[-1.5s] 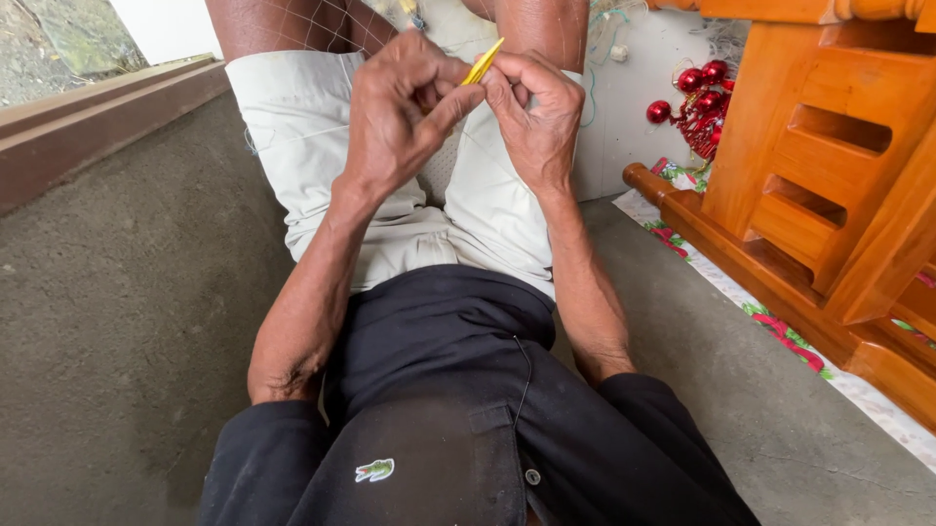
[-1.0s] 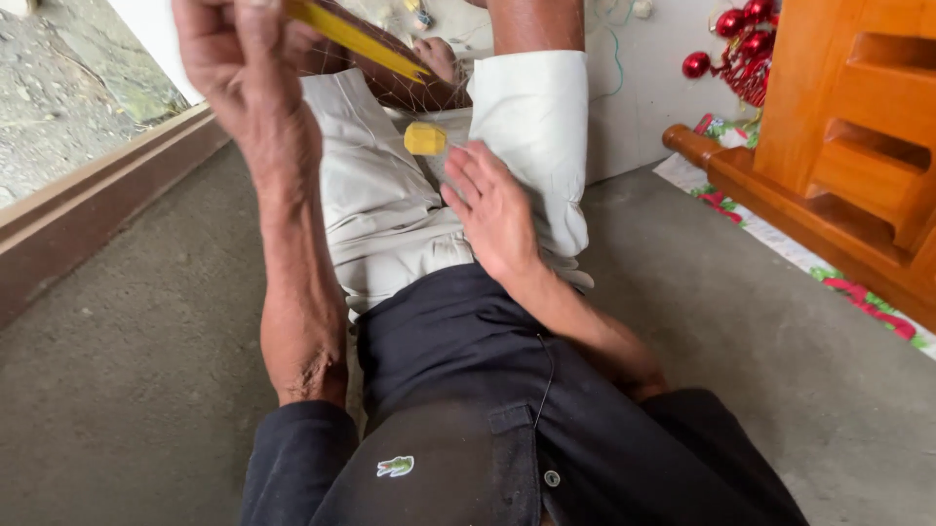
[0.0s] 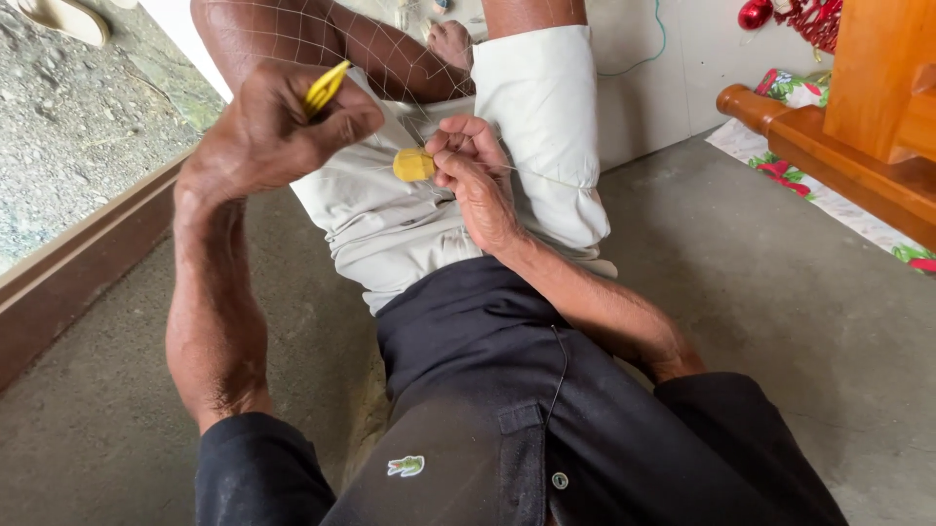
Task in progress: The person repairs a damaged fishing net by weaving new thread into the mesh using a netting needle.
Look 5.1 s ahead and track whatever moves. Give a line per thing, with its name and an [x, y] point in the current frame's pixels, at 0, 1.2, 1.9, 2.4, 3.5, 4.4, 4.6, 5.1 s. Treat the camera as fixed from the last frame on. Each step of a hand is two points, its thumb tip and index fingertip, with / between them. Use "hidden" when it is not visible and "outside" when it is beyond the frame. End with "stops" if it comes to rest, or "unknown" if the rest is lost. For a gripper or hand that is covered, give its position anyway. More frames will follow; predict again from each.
yellow netting needle: [323, 89] [438, 291] [444, 287] [445, 290] [439, 287] [354, 67] [367, 72] [403, 97]
fishing net with yellow float: [408, 146] [407, 159] [408, 154] [403, 154] [406, 154] [415, 153] [417, 156] [372, 75]
left hand: [367, 130]/[367, 135] [483, 267]/[483, 249] [488, 269]/[482, 271] [490, 269]/[490, 263] [486, 271]/[492, 261] [404, 109]/[401, 110] [404, 115]/[420, 106] [463, 171]/[455, 180]
right hand: [441, 160]/[444, 127] [440, 147]/[437, 141] [452, 141]/[449, 142] [455, 141]/[438, 150] [436, 154]/[435, 159] [449, 145]/[445, 142] [448, 145]/[443, 138] [448, 137]/[439, 130]

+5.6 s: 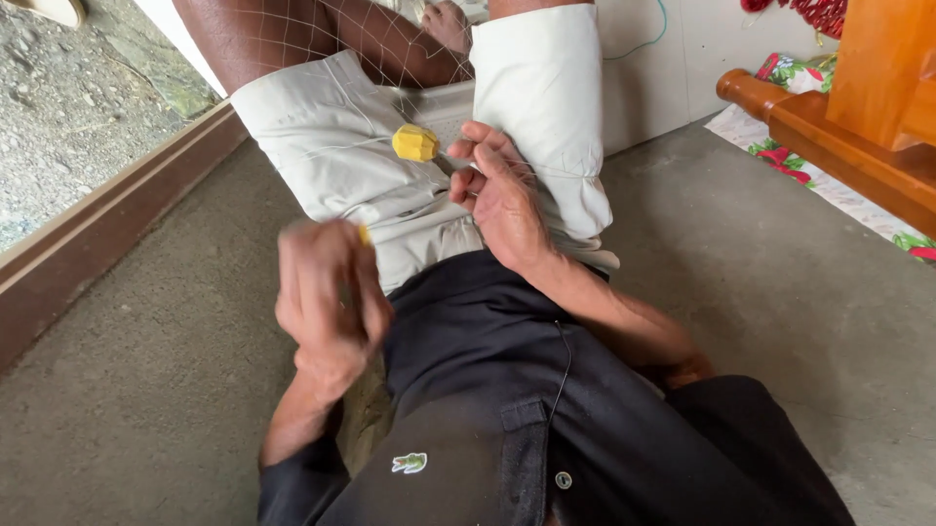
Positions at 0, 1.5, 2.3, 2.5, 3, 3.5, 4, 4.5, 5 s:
yellow netting needle: [360, 241] [325, 161] [442, 72] [442, 80] [440, 78] [360, 221] [432, 362] [576, 306] [217, 240]
fishing net with yellow float: [408, 124] [425, 145] [421, 156] [421, 153] [393, 105] [413, 118] [411, 128] [411, 133] [414, 141]
left hand: [381, 243]/[381, 221] [399, 143]/[421, 110] [443, 121]/[448, 125] [443, 124]/[451, 131] [461, 187]/[471, 187] [386, 222]/[385, 220] [455, 421]/[463, 410] [641, 369]/[659, 374] [304, 163]/[317, 135]
right hand: [484, 146]/[469, 127] [473, 181]/[475, 152] [476, 172]/[478, 151] [476, 166]/[476, 144] [478, 156]/[467, 135] [478, 140]/[467, 129] [468, 157]/[462, 141] [469, 158]/[464, 148] [465, 159]/[458, 159]

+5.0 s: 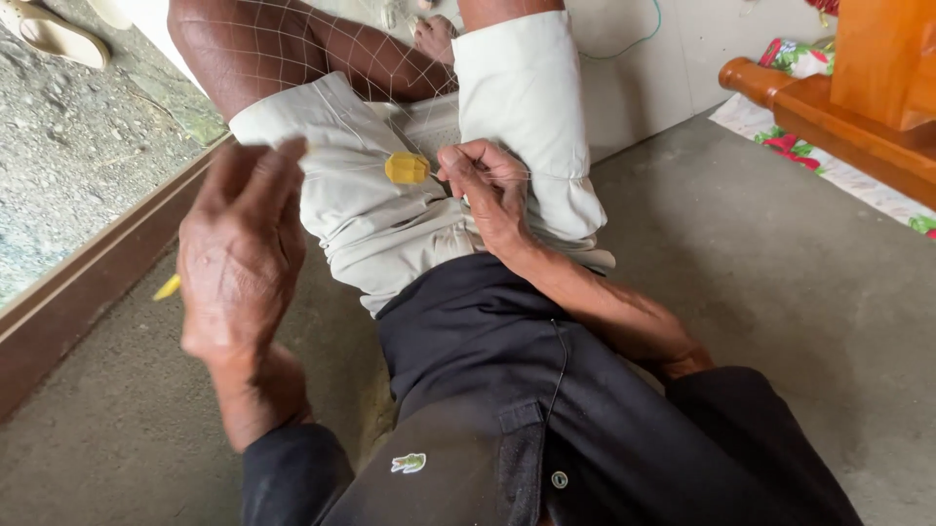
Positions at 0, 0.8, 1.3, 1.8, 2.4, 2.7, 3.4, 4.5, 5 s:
yellow netting needle: [212, 248] [302, 153] [378, 140] [511, 306] [249, 369] [211, 380] [279, 354] [271, 136] [376, 209]
fishing net with yellow float: [401, 148] [385, 95] [350, 70] [393, 145] [391, 141] [389, 144] [394, 142] [399, 153] [388, 98]
left hand: [292, 173]/[303, 146] [403, 140]/[394, 129] [442, 149]/[450, 116] [527, 337]/[533, 332] [318, 395]/[333, 365] [301, 525]/[319, 503] [324, 482]/[303, 521] [396, 19]/[389, 44] [429, 153]/[419, 166]
right hand: [451, 162]/[445, 163] [468, 154]/[450, 152] [464, 160]/[448, 149] [458, 147]/[445, 152] [462, 148]/[452, 156] [459, 151]/[449, 158] [446, 152]/[432, 152] [476, 131]/[459, 146] [482, 125]/[460, 142]

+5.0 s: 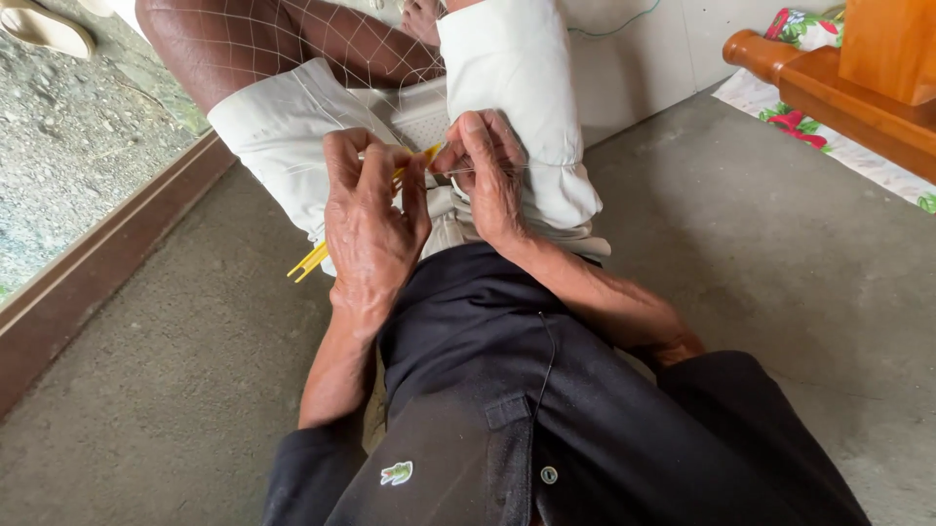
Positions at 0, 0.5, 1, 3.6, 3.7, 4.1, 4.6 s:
yellow netting needle: [366, 213] [374, 200] [375, 192] [295, 328] [433, 361] [284, 189] [317, 85]
fishing net with yellow float: [373, 95] [372, 88] [372, 85] [386, 139] [386, 143] [388, 134] [397, 151]
left hand: [417, 152]/[407, 166] [417, 142]/[416, 162] [421, 135]/[421, 163] [239, 289]/[266, 252] [471, 414]/[504, 403] [375, 154]/[369, 161] [399, 109]/[419, 83]
right hand: [474, 118]/[453, 136] [471, 121]/[449, 139] [470, 124]/[450, 143] [462, 143]/[443, 159] [459, 149]/[438, 163] [451, 143]/[446, 144] [462, 135]/[451, 137]

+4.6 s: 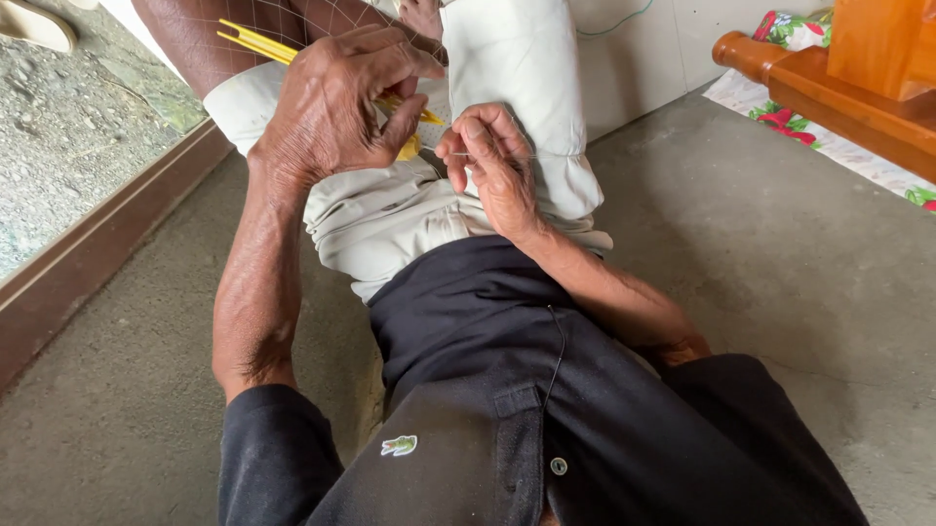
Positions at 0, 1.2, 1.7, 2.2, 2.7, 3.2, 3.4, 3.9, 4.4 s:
yellow netting needle: [331, 73] [369, 292] [294, 222] [210, 143] [115, 53] [275, 62] [328, 68] [361, 75] [299, 316]
fishing net with yellow float: [405, 143] [392, 123] [387, 124] [395, 127] [393, 119] [409, 135] [390, 124] [373, 28] [390, 138]
left hand: [410, 100]/[432, 75] [392, 309]/[424, 298] unknown
right hand: [471, 129]/[459, 131] [469, 122]/[447, 123] [450, 132]/[444, 131] [444, 133]/[440, 129] [454, 107]/[449, 103] [460, 102]/[454, 102] [457, 102]/[451, 99] [480, 97]/[443, 83] [463, 122]/[436, 102]

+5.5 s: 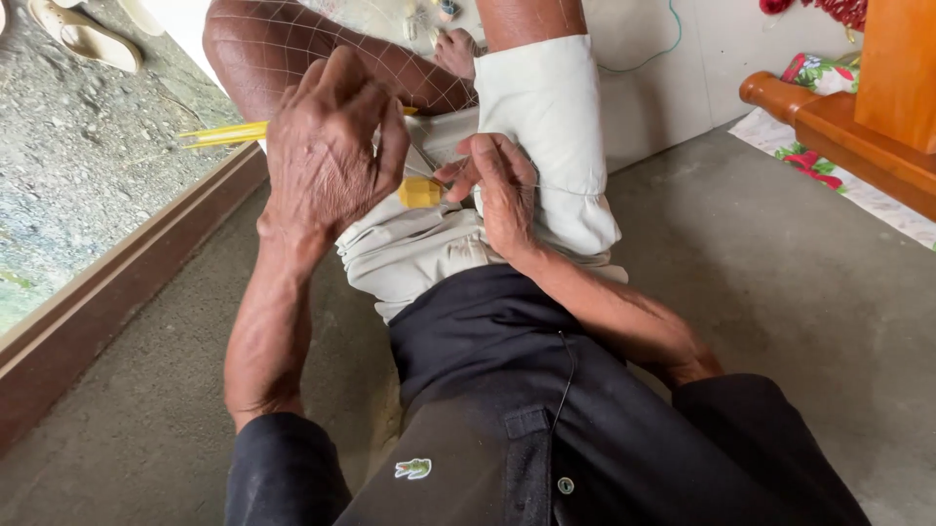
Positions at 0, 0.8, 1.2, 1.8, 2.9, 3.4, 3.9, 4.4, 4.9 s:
yellow netting needle: [292, 127] [385, 108] [470, 268] [405, 233] [381, 270] [356, 125] [384, 104] [393, 139] [406, 133]
fishing net with yellow float: [418, 175] [365, 66] [415, 145] [409, 164] [412, 170] [412, 169] [415, 166] [416, 181] [418, 189]
left hand: [392, 97]/[394, 108] [469, 148]/[456, 145] [452, 340]/[478, 337] [439, 222]/[443, 226] [456, 275]/[463, 250] [398, 75]/[411, 76] [417, 50]/[432, 52] [429, 140]/[429, 134] [431, 144]/[412, 163]
right hand: [481, 143]/[458, 147] [476, 149]/[462, 138] [463, 153]/[468, 117] [465, 175]/[452, 136] [453, 180]/[451, 154] [452, 179]/[444, 153] [451, 177]/[432, 154] [443, 177]/[444, 163] [437, 183]/[435, 168]

